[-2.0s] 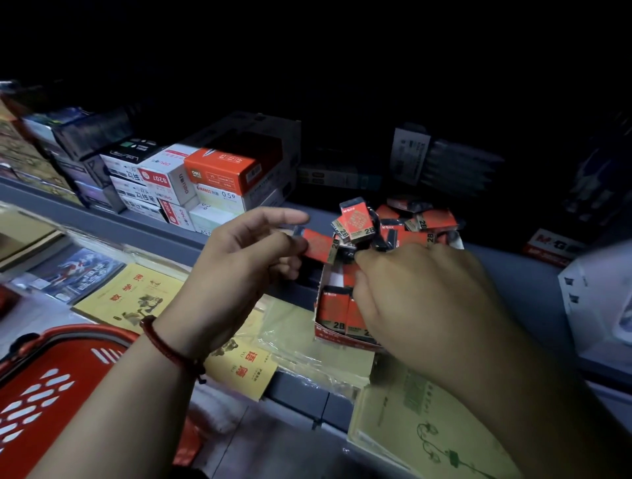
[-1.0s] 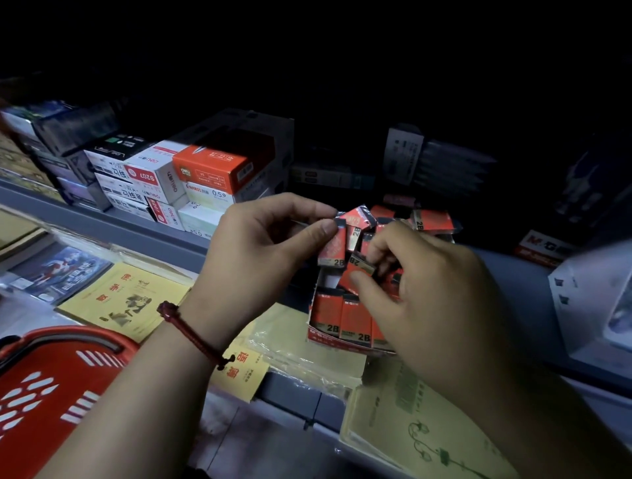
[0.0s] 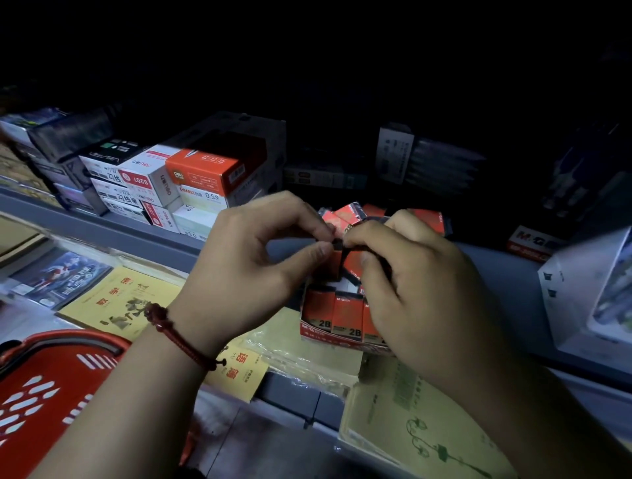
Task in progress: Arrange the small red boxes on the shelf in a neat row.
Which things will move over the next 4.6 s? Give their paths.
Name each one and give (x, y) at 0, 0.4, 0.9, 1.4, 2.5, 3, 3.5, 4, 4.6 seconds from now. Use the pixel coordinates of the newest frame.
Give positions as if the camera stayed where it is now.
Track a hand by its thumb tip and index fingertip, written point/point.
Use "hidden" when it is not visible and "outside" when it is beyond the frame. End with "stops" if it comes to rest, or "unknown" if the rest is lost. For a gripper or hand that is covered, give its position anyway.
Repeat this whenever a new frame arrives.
red cardboard display tray of erasers: (357, 291) (357, 291) (357, 291) (357, 291) (357, 291) (357, 291) (357, 291) (357, 291) (378, 283)
small red 2B eraser box: (331, 263) (333, 274) (334, 276) (336, 278) hidden (335, 276) (333, 278) (341, 271) (341, 271)
small red 2B eraser box: (354, 265) (354, 262) (363, 264) (367, 254) (372, 249) (357, 274) (352, 279) (365, 275) (365, 275)
left hand: (327, 245)/(325, 241) (330, 255)/(334, 254) (347, 263)/(341, 265) (336, 264)/(330, 266) (346, 269)/(362, 268) (312, 265)/(347, 256) (317, 260)/(340, 259) (295, 225)/(311, 213) (313, 229)/(307, 214)
right hand: (366, 252)/(343, 240) (365, 250)/(346, 234) (352, 261)/(346, 251) (370, 254)/(380, 232) (384, 244)/(398, 241) (362, 257)/(362, 261) (362, 273)/(358, 295) (381, 245)/(372, 256) (453, 239)/(445, 261)

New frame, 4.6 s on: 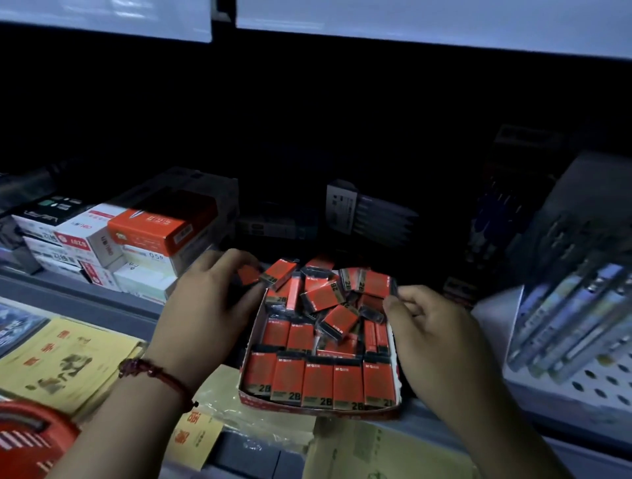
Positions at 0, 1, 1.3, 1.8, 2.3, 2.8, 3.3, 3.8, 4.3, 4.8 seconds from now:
red cardboard display tray of erasers: (324, 338) (247, 320) (247, 321) (275, 321) (335, 336) stops
small red 2B eraser box: (248, 274) hidden hidden (212, 272) (295, 276) (300, 265) stops
small red 2B eraser box: hidden hidden (339, 305) (377, 296) (360, 266) (378, 282) (382, 292) hidden hidden hidden
small red 2B eraser box: (339, 322) (339, 322) (339, 322) (339, 322) (339, 322) (339, 322) (339, 322) (339, 323) (351, 284) (369, 280)
left hand: (262, 284)/(256, 269) (202, 287)/(193, 282) (202, 287)/(195, 280) (200, 280)/(203, 260) (312, 293)/(295, 263) (306, 278)/(297, 257) (308, 284)/(294, 250) (281, 278)/(296, 268) (292, 311)/(321, 313) (333, 335)/(344, 327)
right hand: (388, 294)/(382, 316) (319, 290)/(334, 273) (331, 337)/(329, 302) (378, 304)/(391, 272) (363, 271)/(369, 266) (354, 269)/(355, 266) (360, 286)/(361, 270) (354, 319)/(307, 300) (350, 305)/(351, 267) (370, 276)/(382, 261)

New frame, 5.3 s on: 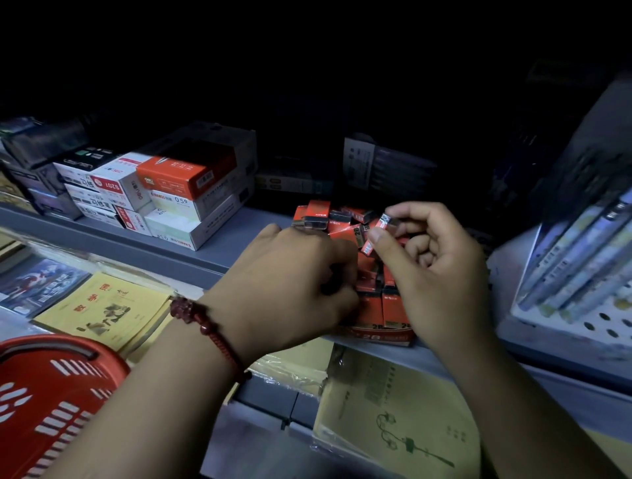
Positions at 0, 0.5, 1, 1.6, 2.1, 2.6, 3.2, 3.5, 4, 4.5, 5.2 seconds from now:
small red 2B eraser box: (375, 234) (377, 234) (378, 235) (391, 230) (374, 242) (373, 263) (372, 261) (372, 260) (375, 259) (387, 251) (391, 254)
small red 2B eraser box: (364, 282) (366, 283) (360, 278) (342, 255) (311, 251) (323, 262) (325, 263) (328, 261) (338, 266) (347, 273) (329, 246)
left hand: (355, 284)/(344, 284) (372, 275)/(353, 269) (350, 261)/(362, 258) (338, 238)/(342, 240) (301, 232)/(302, 223) (328, 243)/(331, 242) (327, 253)/(330, 245) (330, 251)/(334, 241) (343, 258)/(341, 246) (345, 268)/(347, 264) (333, 247)/(340, 227)
right hand: (377, 233)/(386, 216) (379, 231)/(389, 215) (380, 231)/(389, 214) (392, 226)/(403, 206) (372, 252)/(356, 237) (345, 271)/(349, 257) (349, 268)/(351, 243) (354, 263)/(354, 240) (359, 259)/(361, 238) (371, 247)/(374, 238) (372, 246)/(374, 238)

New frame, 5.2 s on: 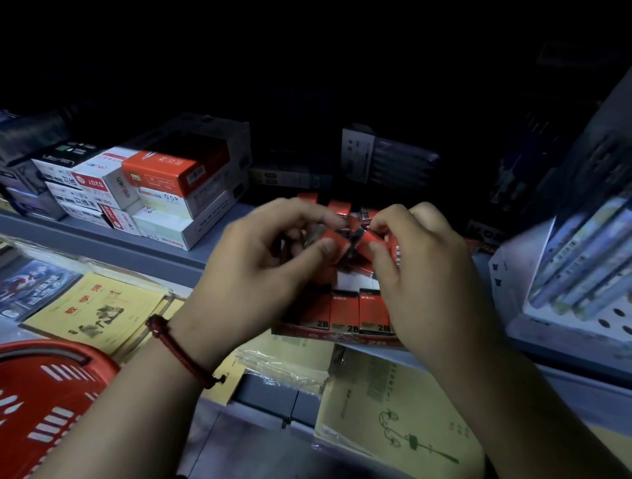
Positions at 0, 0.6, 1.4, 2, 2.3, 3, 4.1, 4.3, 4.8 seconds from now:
red cardboard display tray of erasers: (346, 278) (346, 278) (346, 278) (346, 278) (344, 281) (319, 278) (335, 275) (341, 274) (344, 274)
small red 2B eraser box: (395, 251) (396, 252) (388, 253) (388, 249) (400, 251) hidden (378, 211) (360, 224) (330, 251)
small red 2B eraser box: (333, 246) (350, 270) (355, 279) (356, 281) (338, 271) stops
small red 2B eraser box: hidden hidden (466, 245) (466, 245) hidden hidden (393, 227) (384, 234) (355, 248)
left hand: (335, 245)/(342, 223) (350, 260)/(345, 248) (355, 263)/(346, 259) (362, 263)/(338, 280) (345, 242)/(326, 270) (263, 253)/(265, 266) (275, 246)/(284, 248) (282, 250)/(288, 248) (325, 267)/(330, 212)
right hand: (375, 243)/(377, 235) (378, 246)/(373, 232) (367, 267)/(359, 228) (382, 263)/(370, 225) (371, 262)/(372, 223) (440, 256)/(433, 222) (377, 232)/(356, 181) (373, 246)/(339, 200) (347, 256)/(328, 156)

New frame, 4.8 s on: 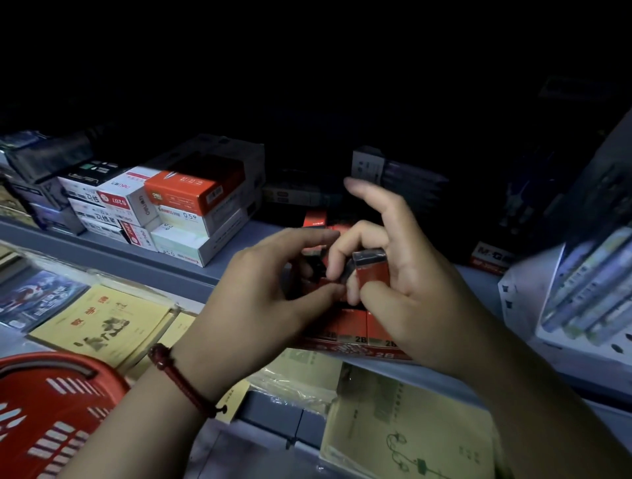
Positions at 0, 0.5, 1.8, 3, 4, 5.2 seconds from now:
red cardboard display tray of erasers: (351, 296) (351, 296) (351, 296) (351, 296) (365, 295) (275, 267)
small red 2B eraser box: (346, 272) (306, 246) (355, 306) (365, 322) hidden hidden
small red 2B eraser box: (372, 271) (380, 251) (404, 290) (402, 323) (380, 298) hidden
left hand: (339, 287)/(345, 234) (313, 262)/(315, 252) (330, 294)/(363, 284) (346, 312)/(388, 293) (400, 325)/(361, 308) (291, 320)/(295, 272)
right hand: (361, 277)/(345, 182) (359, 263)/(378, 192) (399, 282)/(400, 254) (404, 305)/(396, 310) (374, 278)/(375, 275) (400, 294)/(391, 266)

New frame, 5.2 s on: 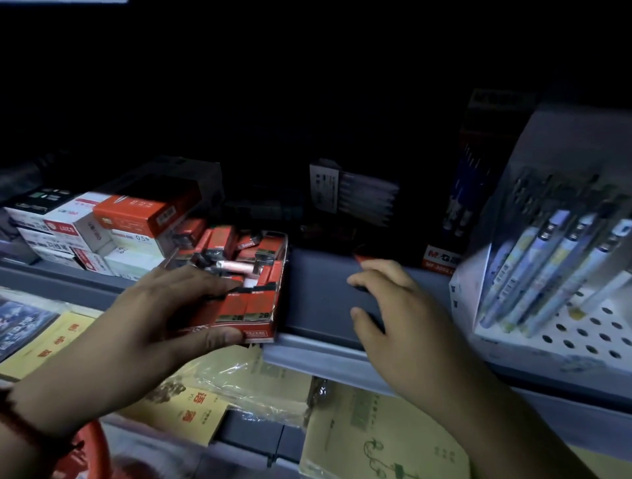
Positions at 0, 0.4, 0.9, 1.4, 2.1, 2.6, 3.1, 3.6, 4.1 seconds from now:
handful of small red eraser boxes: (363, 260) hidden hidden hidden (332, 255) (363, 260) (347, 254) (332, 249) (329, 254)
right hand: (353, 302)/(345, 275) (314, 239)/(330, 233) (291, 240)/(297, 222) (305, 262)/(301, 241) (312, 246)/(340, 255) (366, 225)/(335, 221) (299, 240)/(302, 248) (317, 252)/(308, 227) (299, 262)/(317, 253)

